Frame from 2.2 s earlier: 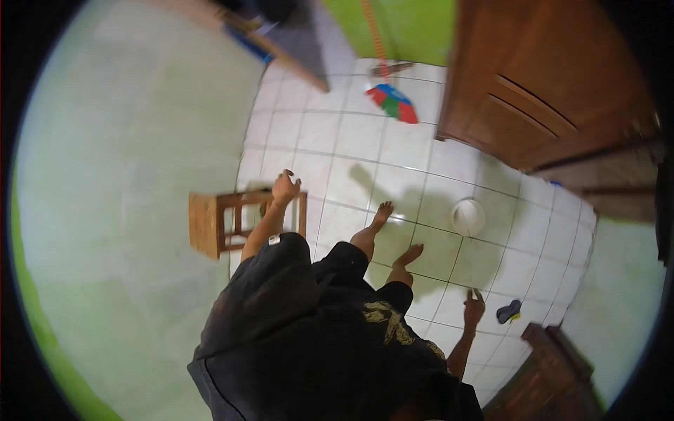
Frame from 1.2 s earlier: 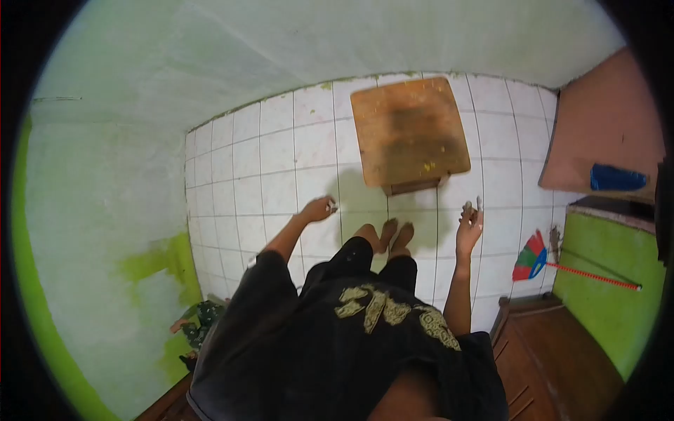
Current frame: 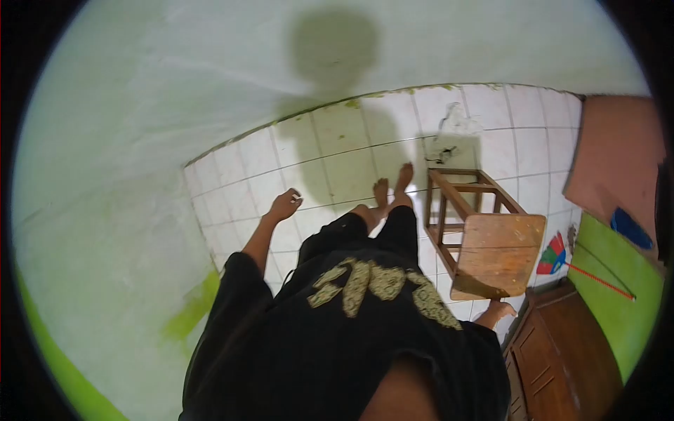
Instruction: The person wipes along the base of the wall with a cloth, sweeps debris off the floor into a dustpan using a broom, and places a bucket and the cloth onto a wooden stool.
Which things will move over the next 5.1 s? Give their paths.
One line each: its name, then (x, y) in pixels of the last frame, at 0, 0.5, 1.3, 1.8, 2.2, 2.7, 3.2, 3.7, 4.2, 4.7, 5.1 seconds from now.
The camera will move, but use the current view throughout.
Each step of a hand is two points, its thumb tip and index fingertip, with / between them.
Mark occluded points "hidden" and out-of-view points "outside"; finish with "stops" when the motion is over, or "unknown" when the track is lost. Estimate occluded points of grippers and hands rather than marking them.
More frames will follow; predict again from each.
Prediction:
white cloth with black trim: (450, 135) (450, 135) (395, 158) (366, 185) (371, 200) (286, 227) (288, 193) (292, 173) (308, 158) (293, 160) (299, 150)
left hand: (301, 201)/(297, 196) (300, 206)/(296, 203) (324, 197)/(325, 195) (371, 177)/(377, 179) (361, 205)/(363, 194) (265, 211)/(273, 208) (257, 188)/(261, 187) (265, 170)/(266, 171) (272, 167)/(273, 162) (264, 167)/(266, 163) (260, 161)/(259, 156)
right hand: (516, 314)/(499, 316) (546, 285)/(547, 302) (411, 138)/(402, 139) (371, 193)/(367, 191) (366, 207)/(376, 200) (273, 212)/(277, 203) (282, 166)/(281, 167) (275, 150)/(274, 151) (287, 140)/(290, 136) (268, 143)/(267, 140) (280, 128)/(283, 126)

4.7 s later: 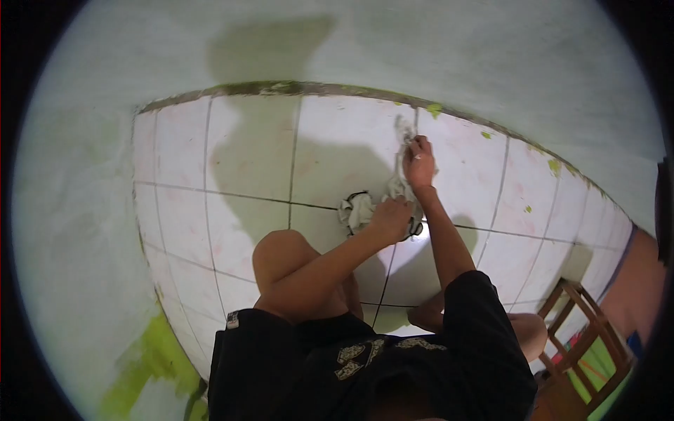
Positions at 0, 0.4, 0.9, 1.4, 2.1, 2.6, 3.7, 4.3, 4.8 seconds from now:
white cloth with black trim: (392, 192) (415, 175) (380, 161) (270, 169) (244, 171) (246, 172) (243, 179) (241, 184) (440, 202)
left hand: (397, 220)/(401, 210) (399, 201)/(402, 186) (378, 191)/(378, 178) (321, 192)/(311, 180) (305, 192)/(296, 182) (309, 191)/(302, 181) (317, 189)/(312, 177) (311, 180)/(301, 168) (373, 170)/(375, 161)
right hand: (410, 153)/(411, 143) (451, 133)/(456, 132) (414, 124)/(423, 118) (316, 113)/(321, 94) (306, 114)/(300, 97) (306, 115)/(301, 99) (306, 115)/(303, 104) (308, 135)/(301, 123) (366, 213)/(362, 201)

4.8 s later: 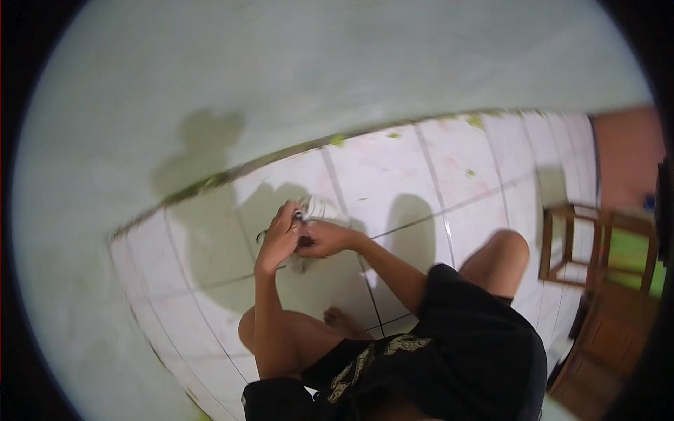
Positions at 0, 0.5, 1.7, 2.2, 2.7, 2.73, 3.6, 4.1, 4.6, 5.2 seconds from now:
white cloth with black trim: (314, 219) (432, 199) hidden hidden hidden hidden hidden hidden hidden hidden
multicolored broom with red handle: (619, 258) (619, 258) (619, 258) (619, 258) (619, 258) (619, 258) (619, 258) (619, 252) (623, 287) (611, 225)
left hand: (294, 217)/(293, 210) (367, 191)/(372, 191) unknown
right hand: (302, 252)/(296, 244) (374, 207)/(381, 204) unknown

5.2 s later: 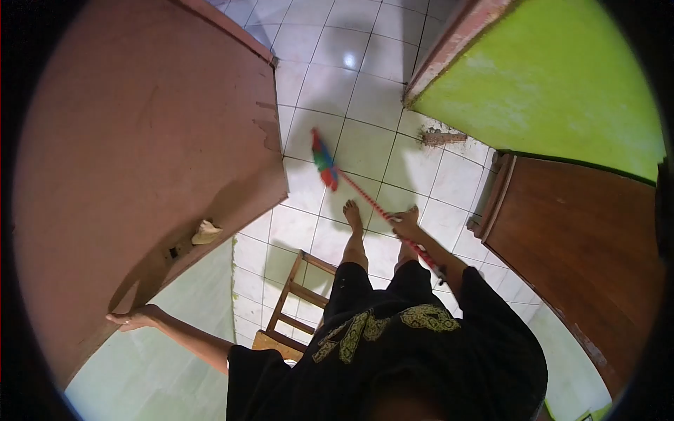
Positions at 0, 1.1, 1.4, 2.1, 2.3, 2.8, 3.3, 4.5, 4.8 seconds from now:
multicolored broom with red handle: (371, 202) (405, 180) (373, 140) (447, 224) (464, 242) (466, 219) (475, 222) (467, 195) (460, 208)
pinkish-brown door: (142, 168) (156, 125) (168, 123) (184, 114) stops
left hand: (108, 312)/(116, 310) (136, 267)/(139, 275) (149, 255)/(150, 264) (191, 245)/(188, 256) (211, 253)/(206, 264) (263, 236)/(254, 227) (299, 243)/(296, 236) (325, 240)/(323, 234) (335, 240)/(333, 235)
right hand: (392, 220)/(391, 218) (409, 196)/(405, 195) (393, 153)/(386, 153) (472, 268)/(476, 259) (483, 260)/(487, 254) (493, 241)/(495, 234) (506, 244)/(506, 245) (501, 238)/(500, 228) (496, 241)/(497, 240)

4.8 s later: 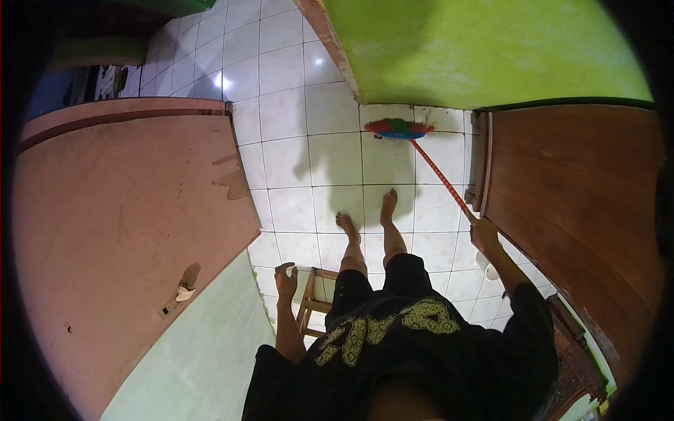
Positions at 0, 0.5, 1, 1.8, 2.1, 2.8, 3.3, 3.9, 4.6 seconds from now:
multicolored broom with red handle: (448, 186) (451, 183) (422, 168) (474, 189) (470, 197) (470, 204) (406, 217) (415, 213) (296, 232)
dirt pile with wood scrap: (399, 127) (399, 127) (399, 127) (399, 127) (399, 127) (399, 127) (362, 135) (308, 151) (254, 155)
left hand: (296, 269)/(293, 264) (298, 269)/(296, 264) (303, 270)/(301, 267) (311, 262)/(309, 259) (301, 264)/(299, 260) (256, 274)/(245, 273) (163, 305)/(165, 326) (161, 304)/(164, 328) (159, 300)/(157, 322)
right hand: (473, 224)/(474, 223) (475, 222)/(474, 216) (447, 204)/(449, 205) (491, 236)/(492, 236) (480, 237)/(480, 228) (478, 242)/(481, 229) (412, 246)/(415, 230) (413, 234)/(417, 220) (303, 250)/(307, 243)

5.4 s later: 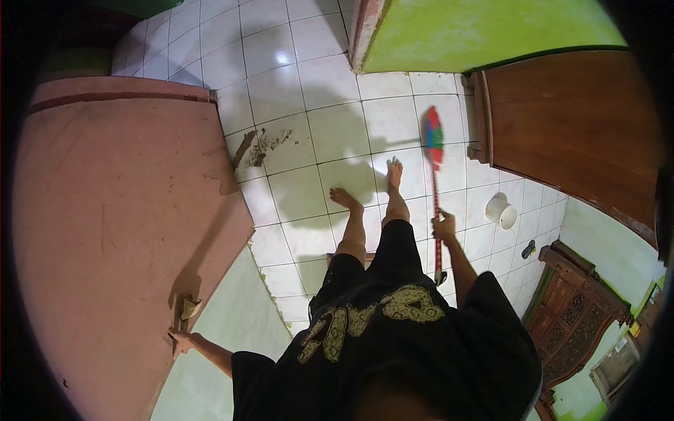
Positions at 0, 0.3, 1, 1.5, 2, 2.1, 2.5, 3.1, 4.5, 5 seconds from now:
multicolored broom with red handle: (436, 195) (355, 199) (407, 150) (333, 84) (310, 74) (296, 72) (278, 20) (306, 47) (236, 164) (238, 178)
pinkish-brown door: (124, 232) (122, 237) (104, 234) (76, 189) (87, 136) (93, 118) (116, 96) (108, 108) (93, 291) (104, 305)
left hand: (168, 322)/(174, 356) (168, 325)/(175, 358) (169, 324)/(178, 355) (159, 324)/(162, 331) (148, 312)/(154, 323) (144, 302)/(151, 315) (144, 274)/(148, 293) (154, 267)/(152, 284) (169, 300)/(155, 315) (172, 304)/(156, 318)
right hand: (434, 219)/(435, 209) (365, 221)/(365, 208) (417, 177)/(416, 165) (371, 106)/(365, 94) (331, 86)/(329, 81) (320, 78)/(318, 75) (288, 32)/(287, 25) (339, 61)/(336, 55) (254, 166)/(253, 166) (267, 176)/(266, 171)

